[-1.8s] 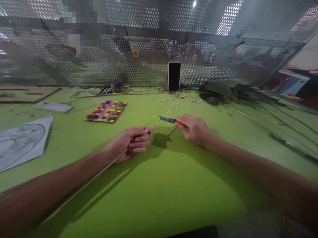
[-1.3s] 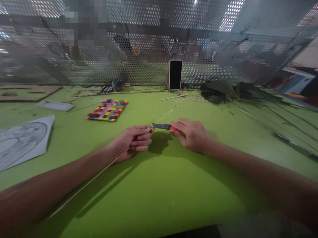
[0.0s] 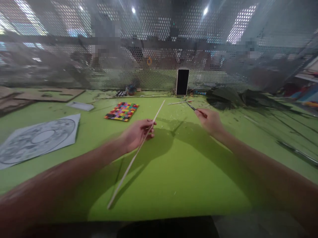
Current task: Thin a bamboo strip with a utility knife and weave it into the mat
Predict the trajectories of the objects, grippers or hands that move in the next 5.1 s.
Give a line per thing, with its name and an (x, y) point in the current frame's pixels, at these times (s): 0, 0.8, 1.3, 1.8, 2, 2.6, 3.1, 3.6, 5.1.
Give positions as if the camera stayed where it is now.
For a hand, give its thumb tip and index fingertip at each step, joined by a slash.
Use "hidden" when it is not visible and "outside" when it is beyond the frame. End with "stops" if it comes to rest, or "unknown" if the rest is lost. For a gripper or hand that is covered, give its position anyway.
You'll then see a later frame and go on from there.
thin bamboo strip: (144, 141) (164, 105) (172, 104) (179, 104) (182, 105) (176, 107) (162, 99) (171, 104) (179, 113)
red utility knife: (198, 111) (183, 104) (198, 98) (206, 95) (207, 97) (206, 96) (198, 95) (182, 111) (184, 112)
left hand: (152, 124)/(154, 124) (146, 101)/(152, 103) (150, 105)/(150, 111) (151, 124)/(156, 115) (144, 125)/(155, 114) (133, 108)/(136, 97) (159, 111)/(160, 117) (169, 114)/(165, 120) (176, 116)/(175, 118)
right hand: (194, 111)/(194, 116) (178, 108)/(179, 112) (191, 102)/(189, 104) (196, 100)/(197, 100) (197, 100)/(199, 101) (196, 101)/(197, 102) (187, 98)/(190, 102) (178, 113)/(181, 116) (185, 111)/(182, 112)

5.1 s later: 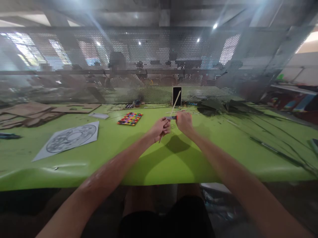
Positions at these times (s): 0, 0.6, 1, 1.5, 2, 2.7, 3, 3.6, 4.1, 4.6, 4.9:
thin bamboo strip: (170, 117) (170, 118) (170, 117) (170, 118) (172, 119) (171, 119) (172, 117) (171, 119) (175, 122) (176, 124) (177, 124)
red utility knife: (176, 118) (177, 117) (178, 117) (178, 117) (198, 110) (177, 120) (178, 119) (179, 117) (191, 113) (198, 111) (201, 111)
left hand: (169, 119)/(168, 120) (168, 120)/(167, 121) (167, 120)/(167, 120) (167, 121)/(168, 120) (169, 122)/(169, 123) (170, 122)/(171, 123) (171, 121)/(172, 124) (170, 121)/(171, 124) (174, 124)/(174, 128) (176, 125)/(175, 130) (175, 127)/(175, 131)
right hand: (177, 117)/(176, 118) (178, 116)/(177, 118) (178, 115)/(177, 117) (179, 116)/(177, 117) (196, 110)/(196, 113) (171, 121)/(174, 119) (173, 119)/(176, 118) (177, 117)/(179, 118) (188, 116)/(192, 114) (195, 114)/(199, 113) (198, 114)/(202, 112)

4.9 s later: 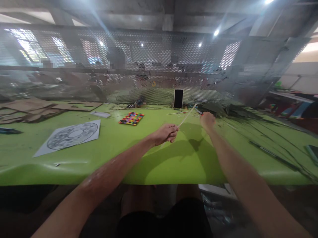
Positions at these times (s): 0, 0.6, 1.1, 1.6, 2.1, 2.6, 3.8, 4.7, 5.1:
thin bamboo strip: (179, 126) (175, 123) (177, 125) (177, 126) (175, 124) (175, 121) stops
red utility knife: (202, 114) (200, 113) (199, 113) (202, 114) (208, 113) (193, 113) (182, 118) stops
left hand: (177, 128)/(177, 132) (173, 125)/(173, 129) (176, 127)/(174, 130) (176, 127)/(175, 131) (172, 125)/(172, 128) (172, 123)/(171, 126) stops
right hand: (198, 117)/(203, 115) (196, 115)/(199, 114) (196, 117)/(200, 115) (198, 117)/(202, 115) (203, 113)/(206, 114) (187, 114)/(190, 117) (183, 119)/(182, 120) (180, 119)/(183, 119) (183, 118)/(184, 119)

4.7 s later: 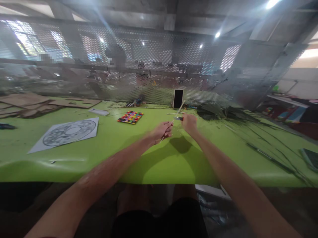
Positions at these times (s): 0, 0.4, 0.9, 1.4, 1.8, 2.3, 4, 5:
thin bamboo strip: (172, 122) (173, 121) (179, 127) (174, 122) (173, 121) (172, 119) (178, 125) (184, 132)
red utility knife: (182, 118) (184, 118) (197, 115) (182, 119) (178, 121) (180, 119) (187, 116) (206, 113)
left hand: (172, 123)/(172, 126) (172, 123)/(173, 126) (177, 127)/(178, 130) (173, 124)/(174, 127) (170, 123)/(172, 125) (171, 122)/(171, 124) (178, 127)/(178, 131) (184, 134)/(183, 139)
right hand: (180, 120)/(182, 119) (183, 119)/(183, 119) (192, 117)/(196, 115) (178, 120)/(181, 117) (173, 122)/(176, 121) (181, 120)/(179, 120) (182, 116)/(184, 116) (197, 114)/(201, 112)

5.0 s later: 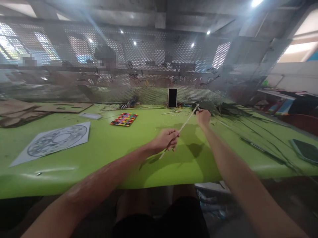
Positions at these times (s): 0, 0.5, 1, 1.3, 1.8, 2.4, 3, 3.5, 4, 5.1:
thin bamboo strip: (179, 131) (171, 124) (171, 125) (172, 126) (174, 128) (175, 129) (176, 130) (178, 131) (174, 128) (168, 126)
red utility knife: (200, 110) (184, 115) (183, 115) (185, 114) (188, 114) (191, 114) (194, 113) (196, 113) (202, 112) (184, 114)
left hand: (179, 132)/(178, 138) (169, 125)/(171, 128) (169, 125)/(171, 128) (171, 126)/(172, 129) (175, 128)/(174, 132) (175, 130)/(175, 133) (175, 131)/(176, 135) (180, 133)/(179, 138) (172, 128)/(173, 132) (169, 124)/(168, 131)
right hand: (192, 112)/(196, 109) (178, 116)/(181, 114) (178, 116)/(181, 115) (181, 115)/(184, 116) (185, 116)/(188, 114) (187, 115)/(190, 114) (190, 115)/(194, 114) (193, 116)/(197, 114) (197, 114)/(201, 113) (184, 114)/(183, 115)

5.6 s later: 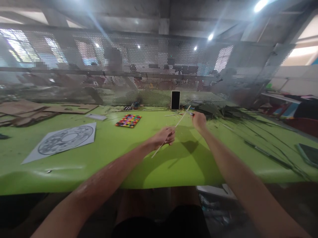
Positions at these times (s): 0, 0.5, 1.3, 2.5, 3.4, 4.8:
red utility knife: (193, 115) (197, 113) (197, 114) hidden (188, 115) (199, 112)
right hand: (189, 117)/(192, 116) (195, 113)/(196, 114) (193, 115)/(196, 116) unknown

